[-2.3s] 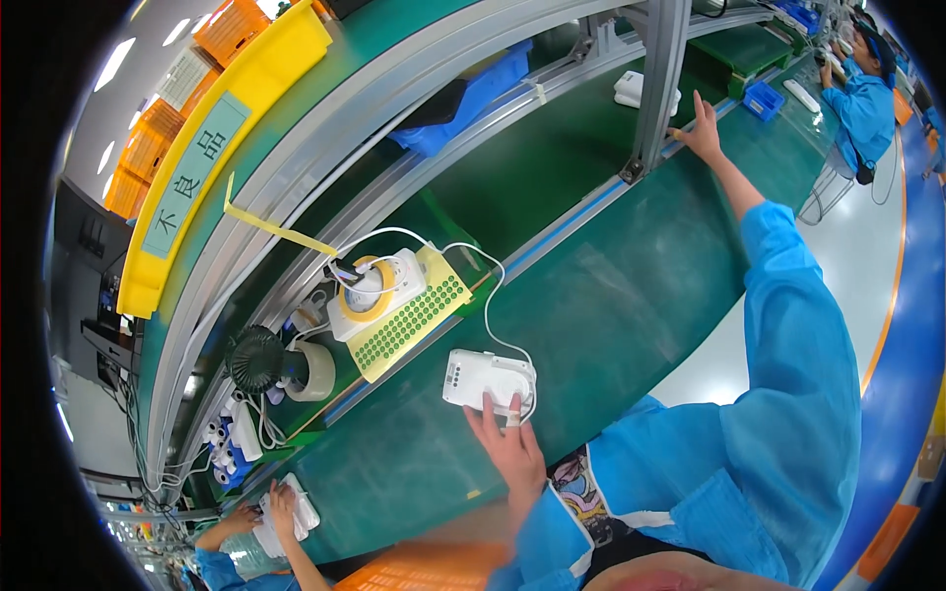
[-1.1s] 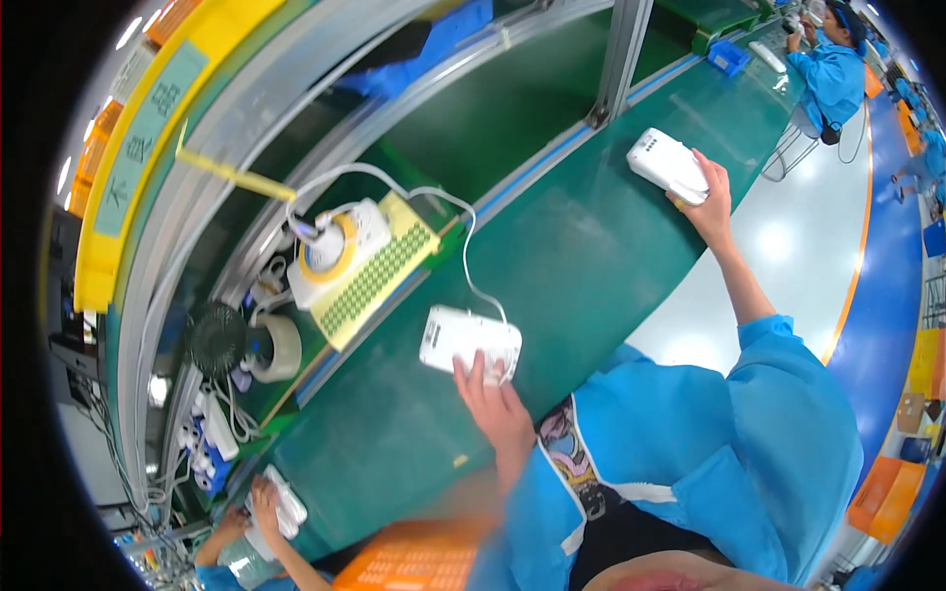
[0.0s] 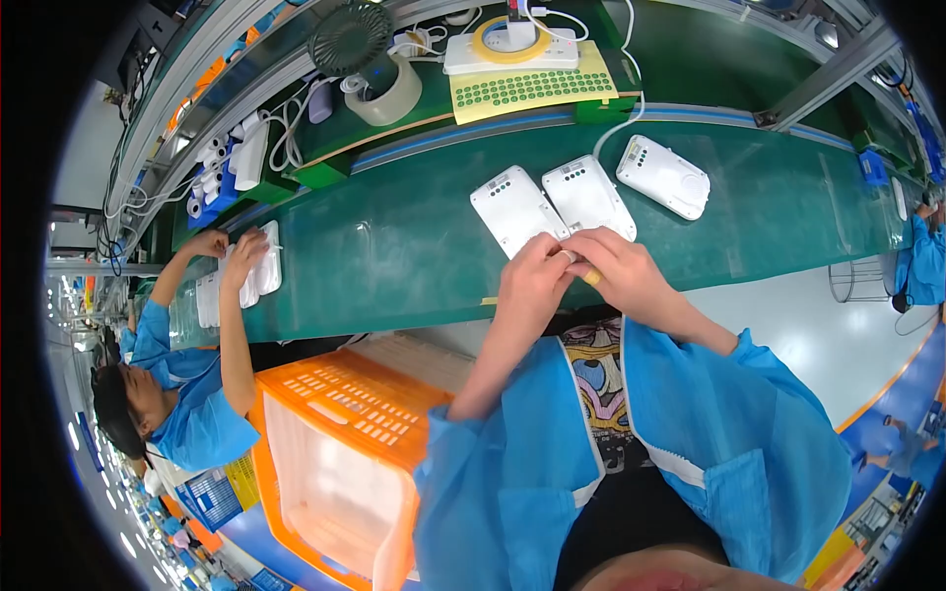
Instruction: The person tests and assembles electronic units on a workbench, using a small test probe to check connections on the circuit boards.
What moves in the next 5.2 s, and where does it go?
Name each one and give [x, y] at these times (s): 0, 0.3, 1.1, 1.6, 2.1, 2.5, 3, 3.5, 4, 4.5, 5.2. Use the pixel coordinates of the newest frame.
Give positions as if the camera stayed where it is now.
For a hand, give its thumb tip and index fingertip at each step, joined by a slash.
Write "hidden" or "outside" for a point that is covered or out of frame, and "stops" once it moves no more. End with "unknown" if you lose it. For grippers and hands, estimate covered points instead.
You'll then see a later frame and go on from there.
white electronic unit: [517, 213] [517, 213] [523, 240] stops
white test probe cable: [621, 124] [625, 136] [604, 135] [613, 127] [612, 129] [614, 130] [618, 130] [612, 124] stops
left hand: [572, 269]/[566, 264] [565, 252]/[550, 229] [564, 279]/[526, 225] [553, 260]/[525, 222] [490, 108]/[488, 98] [492, 109]/[488, 102] [497, 204]/[494, 199] [499, 207]/[495, 203] [496, 209]/[492, 199] [504, 206]/[499, 189] [594, 269]/[586, 218]
right hand: [578, 271]/[569, 248] [580, 259]/[573, 240] [573, 244]/[578, 243] [565, 244]/[569, 242] [561, 248]/[567, 245] [569, 255]/[569, 251] [580, 262]/[566, 247] [568, 292]/[557, 243] [566, 292]/[557, 244] [605, 247]/[606, 235] [612, 230]/[622, 230]

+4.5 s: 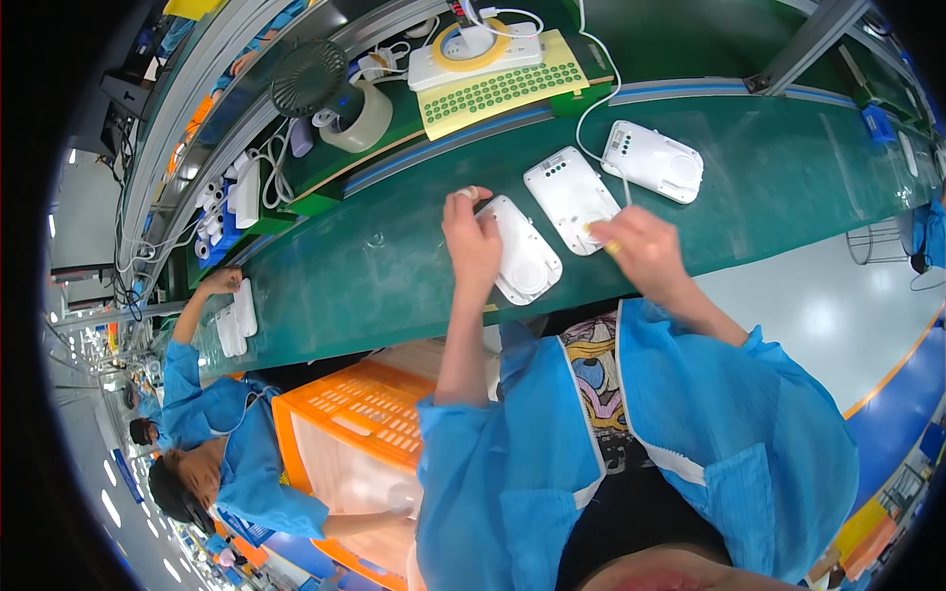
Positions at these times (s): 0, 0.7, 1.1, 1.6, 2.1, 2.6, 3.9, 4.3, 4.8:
white electronic unit: [652, 161] [652, 161] [652, 161] [652, 161] [652, 161] [652, 161] [661, 167] [613, 197] [608, 195]
white test probe cable: [588, 111] [587, 113] [587, 112] [579, 112] [583, 115] [586, 107] [622, 97] [612, 110] [611, 107]
left hand: [496, 210]/[488, 194] [593, 264]/[579, 214] [563, 222]/[550, 195] [471, 115]/[470, 104] [503, 143]/[499, 137] [528, 173]/[526, 170] [626, 216]/[615, 162] [636, 244]/[611, 177] [607, 234]/[593, 175]
right hand: [599, 242]/[599, 230] [607, 222]/[618, 221] [597, 217]/[605, 214] [592, 220]/[600, 217] [593, 219]/[602, 216] [591, 218]/[596, 212] [675, 150]/[668, 142] [662, 195]/[661, 188] [630, 199]/[642, 201]

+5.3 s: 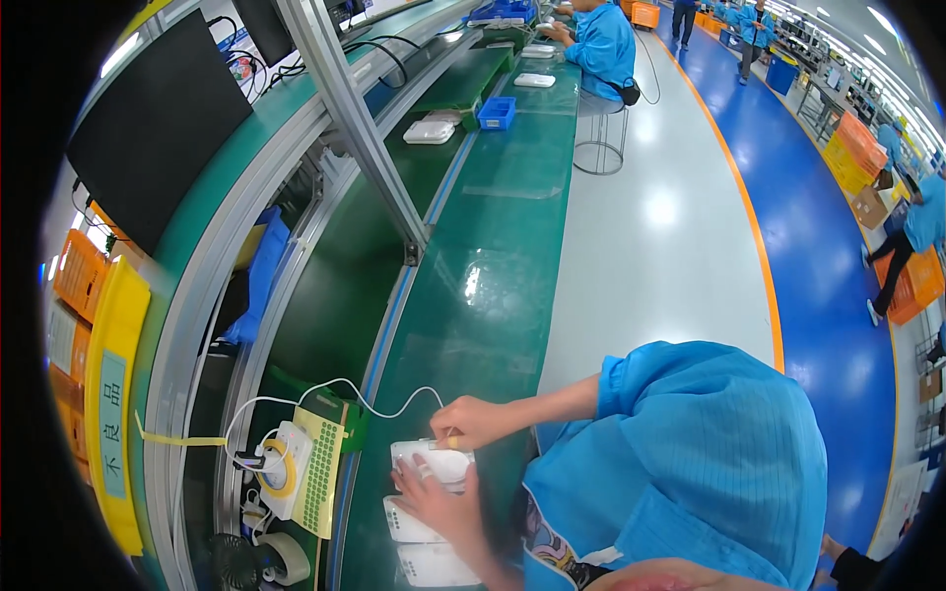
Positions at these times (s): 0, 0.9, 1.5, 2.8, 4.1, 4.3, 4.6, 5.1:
white electronic unit: [438, 564] [438, 564] [438, 564] [438, 564] [425, 579] [405, 579] [397, 588] outside
white electronic unit: [415, 520] [415, 520] [415, 520] [415, 520] [413, 530] [413, 531] [405, 551] [388, 579]
white electronic unit: [433, 464] [431, 481] [431, 481] [431, 481] [432, 481] [424, 488] [415, 504] [400, 538]
left hand: [470, 469]/[414, 459] [412, 517]/[405, 512] [366, 551]/[359, 547] [335, 500]/[329, 501] [451, 512]/[402, 534] [436, 525]/[385, 542] [440, 488]/[399, 484] [436, 521]/[405, 517]
right hand: [444, 448]/[448, 440] [443, 467]/[446, 457] [447, 470]/[446, 462] [451, 452]/[452, 445] [490, 471]/[439, 449] [481, 482]/[431, 461] [468, 500]/[430, 481] [458, 466]/[417, 449]

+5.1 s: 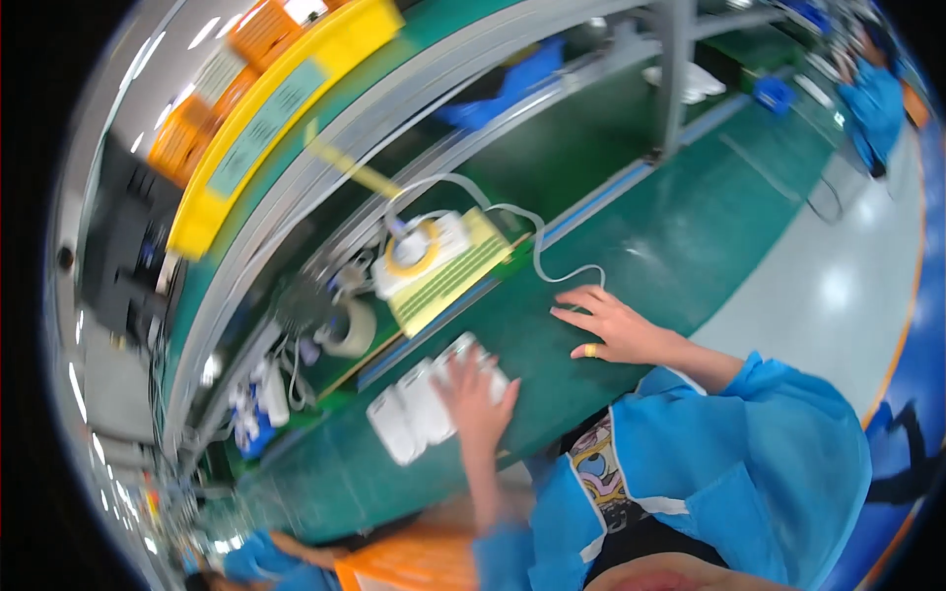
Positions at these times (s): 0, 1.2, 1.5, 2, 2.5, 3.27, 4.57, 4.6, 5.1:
white electronic unit: [395, 426] [331, 481] stops
white electronic unit: [429, 402] [356, 453] stops
white electronic unit: [473, 375] [380, 430] stops
white electronic unit: [680, 81] [666, 88] [689, 96] [687, 231] [546, 382] [485, 406] stops
white electronic unit: hidden hidden hidden [683, 246] [542, 338] stops
white electronic unit: hidden hidden hidden [685, 82] [685, 82] hidden [545, 304] [543, 303] [558, 291]
left hand: [514, 383]/[492, 361] [553, 389]/[531, 368] [554, 385]/[533, 363] [567, 384]/[530, 357] [562, 391]/[516, 365] [569, 350]/[524, 334] [575, 370]/[543, 331] stops
right hand: [579, 351]/[561, 312] [678, 104]/[677, 84] [688, 117]/[700, 94] [700, 266]/[711, 221] [627, 325]/[598, 290] [573, 313]/[561, 273] [583, 314]/[570, 275] [583, 315]/[569, 276] [644, 264]/[628, 243]

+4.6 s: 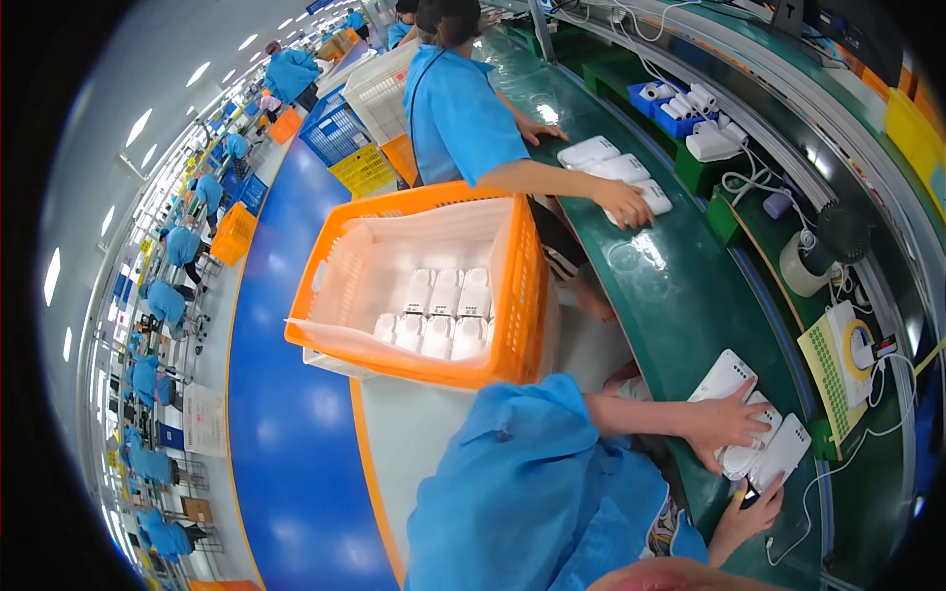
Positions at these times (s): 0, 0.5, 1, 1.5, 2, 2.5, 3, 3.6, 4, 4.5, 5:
white electronic unit: [723, 384] [723, 384] [723, 384] [723, 384] [732, 412] [726, 422] [726, 423] [725, 422] [725, 422] [725, 422] [732, 427]
white test probe cable: [835, 468] [835, 468] [834, 468] [835, 460] [859, 444] [838, 473] stops
left hand: [713, 473]/[756, 450] [712, 471]/[754, 451] [712, 473]/[754, 453] [718, 495]/[756, 474] [689, 450]/[741, 394] [687, 456]/[737, 410] [688, 460]/[738, 415] [782, 386]/[790, 376] [809, 365]/[815, 360] [768, 382]/[771, 377] [744, 391]/[746, 387]
right hand: [753, 484]/[786, 476] [760, 535]/[782, 524] [768, 546]/[775, 543] [776, 538]/[782, 536] [738, 470]/[743, 471] [722, 456]/[728, 459] [721, 459]/[725, 466] [721, 450]/[725, 455] [717, 466]/[721, 466] [705, 469]/[724, 453] [686, 461]/[731, 444]

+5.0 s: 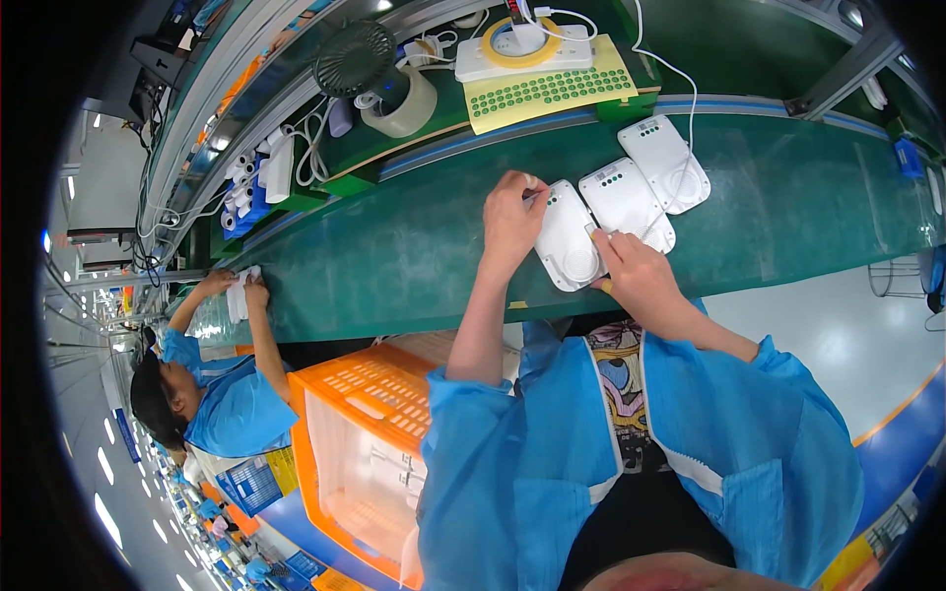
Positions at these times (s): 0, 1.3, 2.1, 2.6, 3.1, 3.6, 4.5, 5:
white electronic unit: [627, 205] [607, 219] [607, 221] [607, 221] [607, 221] [609, 218] [584, 203] [584, 203]
white electronic unit: [664, 164] [664, 164] [664, 164] [664, 164] [664, 164] [664, 164] [646, 198] [627, 204]
white test probe cable: [692, 112] [652, 100] [668, 97] [669, 98] [664, 100] [660, 108] [662, 119] [654, 115]
left hand: [544, 194]/[540, 190] [630, 275]/[618, 208] [543, 110]/[541, 99] [550, 118]/[546, 112] [580, 176]/[577, 173] [581, 176]/[579, 166] [658, 254]/[658, 209] [632, 255]/[635, 216]
right hand: [598, 286]/[594, 234] [649, 231]/[660, 233] [641, 228]/[652, 230] [639, 228]/[651, 229] [639, 229]/[649, 228] [636, 272]/[637, 224] [686, 213]/[698, 216] [660, 216]/[670, 217]

